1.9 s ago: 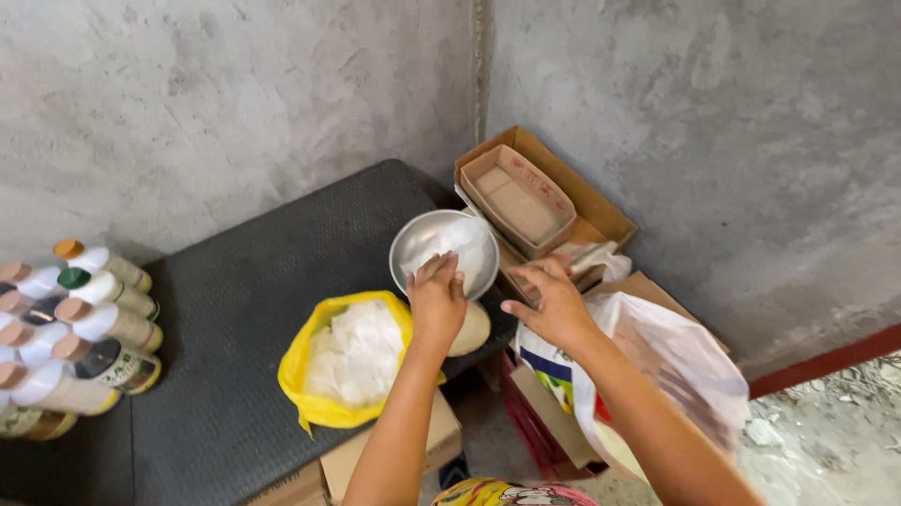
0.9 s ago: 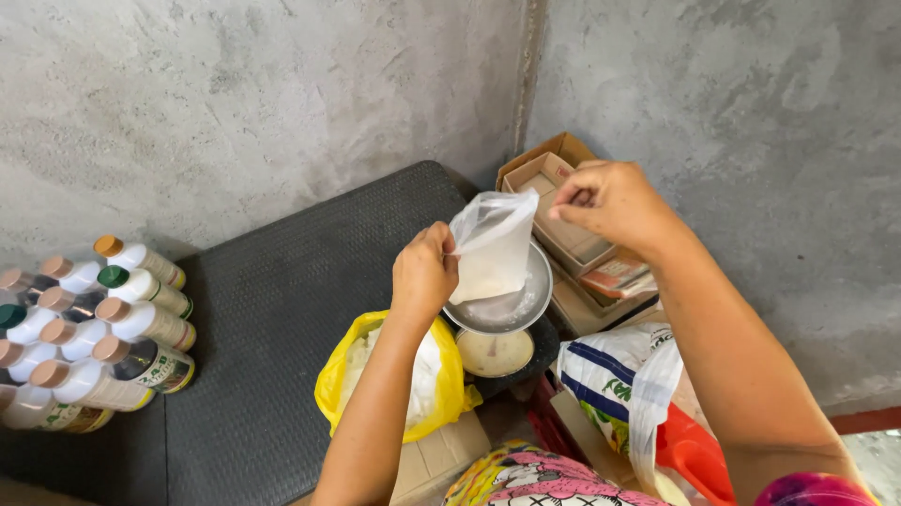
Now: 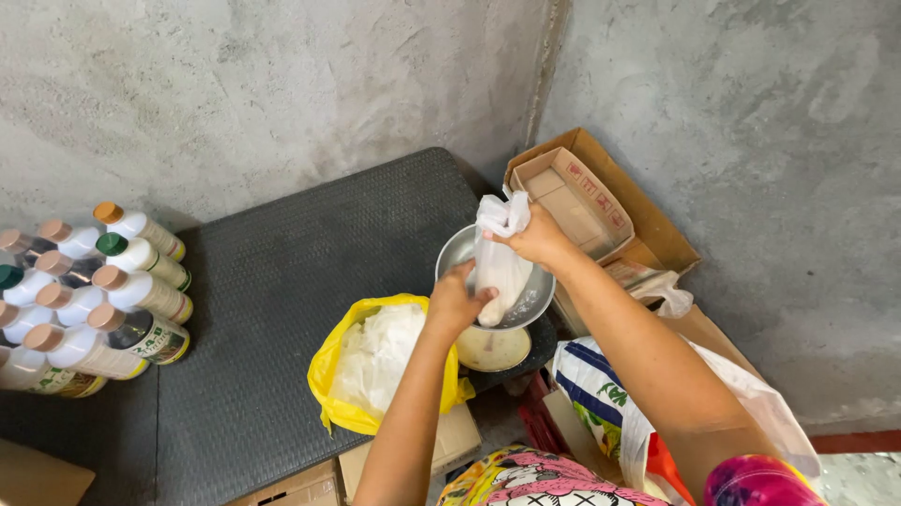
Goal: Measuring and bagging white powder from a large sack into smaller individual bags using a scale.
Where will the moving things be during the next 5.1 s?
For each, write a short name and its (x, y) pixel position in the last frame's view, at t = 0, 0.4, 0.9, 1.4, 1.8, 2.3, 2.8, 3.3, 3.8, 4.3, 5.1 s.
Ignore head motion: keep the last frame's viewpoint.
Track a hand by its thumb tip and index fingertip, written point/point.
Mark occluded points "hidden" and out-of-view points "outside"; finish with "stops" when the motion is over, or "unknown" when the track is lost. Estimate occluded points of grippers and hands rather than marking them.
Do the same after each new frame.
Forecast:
small clear plastic bag: (500, 263) (507, 245) (494, 251) (509, 249) (500, 265) (514, 282) (515, 294) (518, 293) stops
left hand: (493, 290)/(473, 260) (485, 267)/(480, 265) (482, 249)/(490, 236) (498, 278)/(472, 239) (508, 269)/(511, 264) (512, 271)/(516, 274) (518, 267)/(510, 279) (503, 253)/(513, 268) (516, 267)/(515, 277) (514, 266)/(512, 277) (521, 272)/(517, 268)
right hand: (486, 235)/(493, 221) (502, 222)/(507, 214) (498, 249)/(500, 202) (503, 229)/(506, 221) (494, 221)/(484, 217) (537, 269)/(540, 276) (533, 309)/(535, 289) (535, 299)/(524, 250) (533, 286)/(536, 254) (540, 300)/(547, 287) (558, 273)/(550, 287)

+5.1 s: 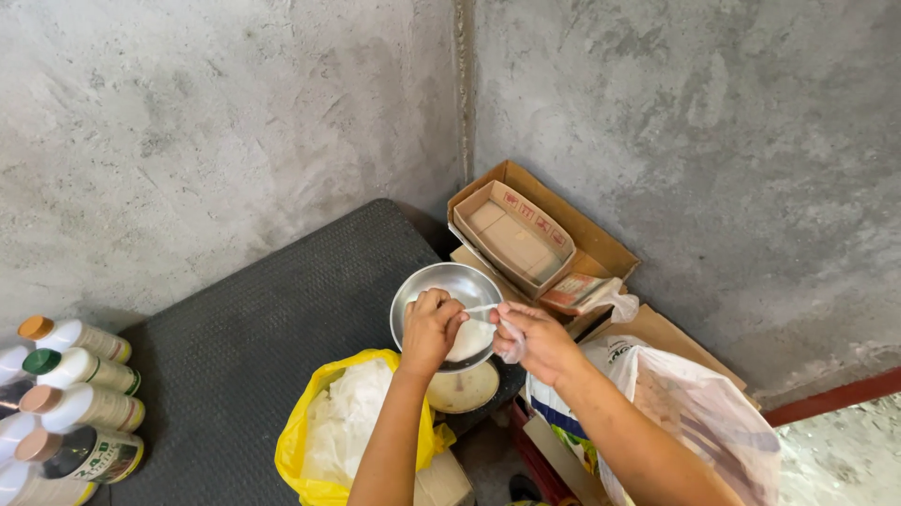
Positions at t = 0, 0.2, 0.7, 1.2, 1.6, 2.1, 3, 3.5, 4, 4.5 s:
small clear plastic bag: (470, 335) (474, 306) (450, 320) (449, 310) (449, 290) (460, 304) (461, 329) (443, 333) (432, 334) (360, 447)
left hand: (467, 314)/(461, 312) (458, 294)/(460, 292) (434, 294)/(434, 292) (436, 292)/(442, 294) (441, 292)/(446, 290) (451, 303)/(448, 303) (446, 310)/(447, 302) (428, 315)/(429, 303) (419, 315)/(414, 315) (344, 437)/(337, 441)
right hand: (501, 309)/(496, 324) (473, 346)/(467, 352) (462, 297)/(449, 285) (454, 280)/(442, 268) (449, 308)/(446, 296) (460, 303)/(462, 302) (461, 292)/(459, 292) (486, 299)/(487, 289) (476, 298)/(485, 291) (410, 352)/(406, 341)

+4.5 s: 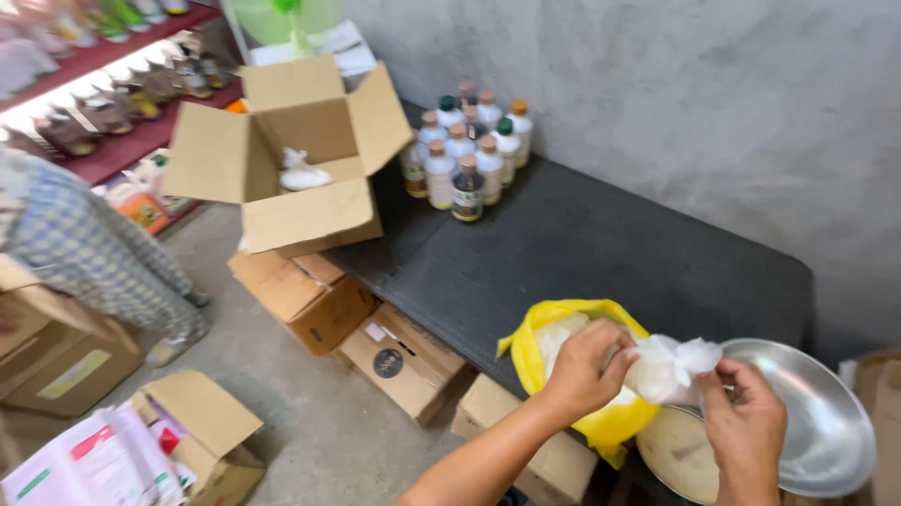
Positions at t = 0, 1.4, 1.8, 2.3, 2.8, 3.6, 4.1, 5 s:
small clear plastic bag: (667, 368) (338, 231) (341, 201) (347, 208) (324, 212) (308, 204) (308, 204) hidden
left hand: (635, 349)/(629, 345) (270, 209)/(266, 209) (293, 182)/(293, 187) (323, 201)/(321, 201) (300, 182)/(296, 177) (419, 238)/(430, 224) (563, 440)/(581, 435) (657, 359)/(667, 356)
right hand: (702, 369)/(708, 360) (343, 209)/(343, 205) (339, 183)/(342, 176) (350, 200)/(352, 195) (321, 193)/(332, 188) (426, 254)/(439, 245) (558, 451)/(569, 444) (636, 467)/(654, 472)

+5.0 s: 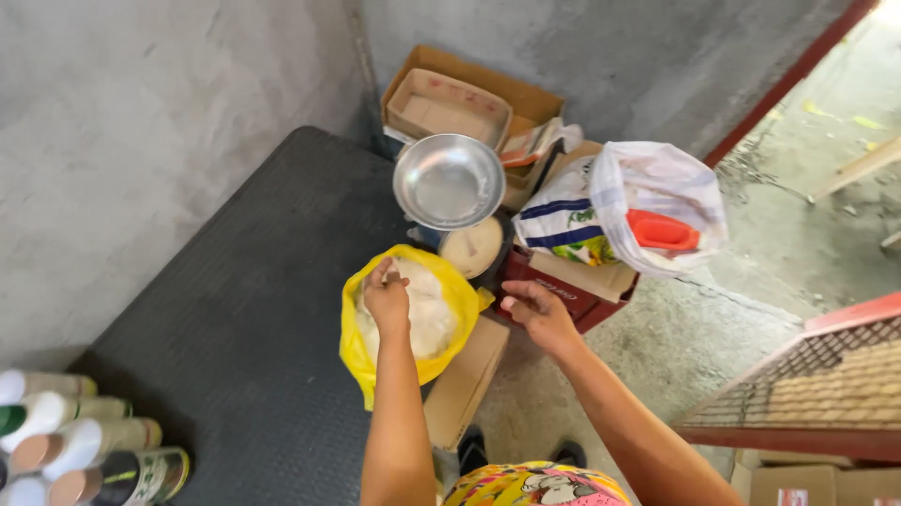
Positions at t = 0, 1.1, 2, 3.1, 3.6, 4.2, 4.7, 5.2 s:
small clear plastic bag: hidden (876, 231) (785, 284) (783, 278) (792, 295) (771, 284) (766, 227) (599, 214)
left hand: (398, 270)/(393, 260) outside (794, 264)/(797, 262) (756, 250)/(756, 238) (796, 273)/(786, 258) (739, 260)/(733, 242) (728, 225)/(747, 196) (564, 234)/(567, 202)
right hand: (505, 303)/(503, 289) (865, 232)/(858, 223) (829, 277)/(821, 267) (872, 275)/(841, 268) (829, 276)/(823, 263) (834, 301)/(831, 286) (825, 257)/(821, 241) (660, 211)/(631, 186)

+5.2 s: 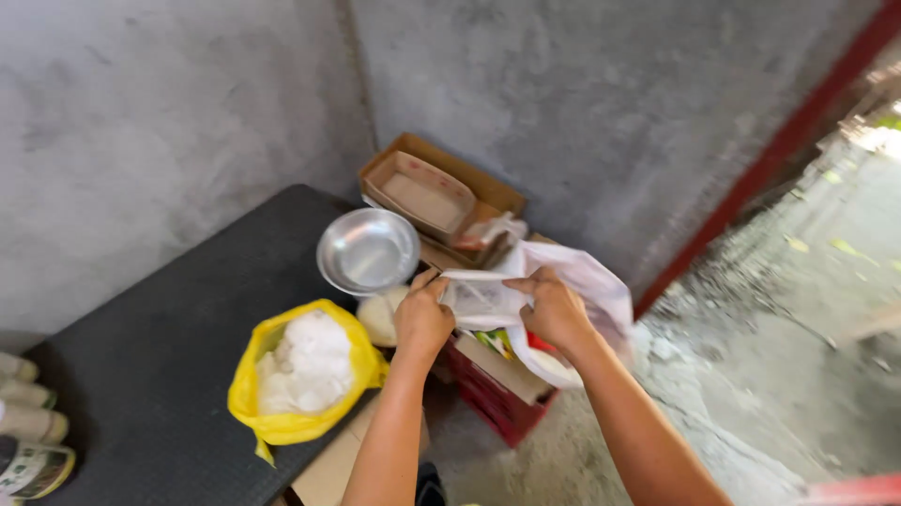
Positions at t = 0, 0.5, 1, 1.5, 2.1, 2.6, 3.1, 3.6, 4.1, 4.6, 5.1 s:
red plastic scoop: (538, 342) (538, 342) (538, 342) (559, 321) (579, 327) (586, 314) (572, 320) (569, 312) (556, 318) (546, 326) (542, 327)
small clear plastic bag: (483, 299) (368, 250) (375, 267) stops
left hand: (438, 309)/(448, 282) (345, 269)/(342, 246) (447, 269)/(444, 251) (525, 311)/(516, 294) (512, 328)/(505, 328) (515, 326)/(508, 327) (527, 323)/(510, 311) (523, 328)/(508, 310) (522, 332)/(511, 311) (521, 328)/(513, 310) (521, 323)/(516, 311)
right hand: (529, 307)/(509, 280) (408, 248)/(379, 226) (471, 273)/(467, 257) (573, 360)/(566, 336) (594, 320)/(594, 320) (602, 319)/(603, 312) (587, 321)/(588, 315) (585, 319)/(587, 311) (573, 326)/(573, 316) (564, 334)/(561, 330) (559, 334)/(559, 324)

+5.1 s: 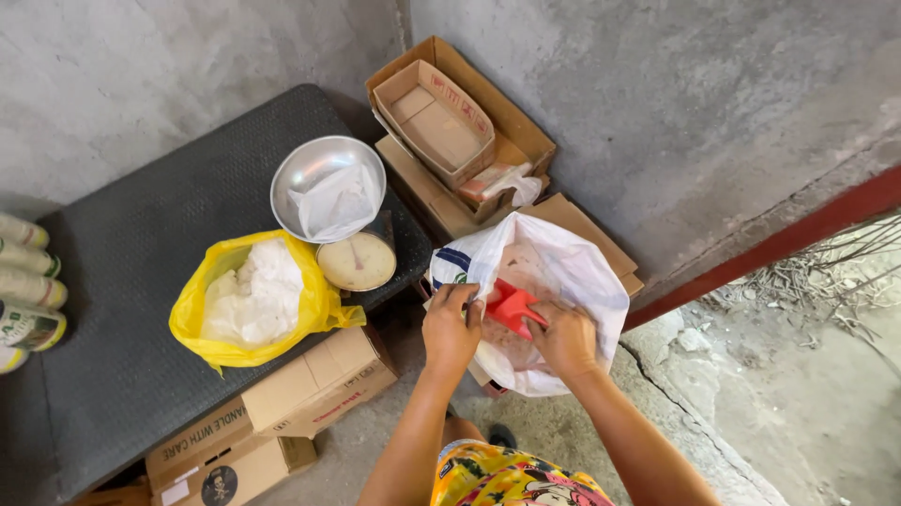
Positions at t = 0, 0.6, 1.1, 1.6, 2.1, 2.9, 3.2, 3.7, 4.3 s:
red plastic scoop: (512, 308) (538, 294) (361, 203) (326, 172) (343, 163) (556, 328) (522, 336) (520, 322) (513, 316)
small clear plastic bag: (336, 201) (336, 201) (333, 179) (320, 178) (299, 173) (334, 184) stops
left hand: (478, 302)/(476, 287) (356, 235)/(357, 221) (302, 195)/(310, 171) (296, 188)/(302, 156) (277, 185)/(269, 158) (468, 317)/(453, 287) (458, 318)/(460, 288) stops
right hand: (528, 321)/(531, 311) (574, 305)/(586, 285) (378, 202)/(395, 184) (342, 166)/(344, 167) (366, 177)/(373, 156) (571, 335)/(581, 317) (529, 338)/(543, 331) (529, 329)/(541, 324) (522, 327)/(535, 320)

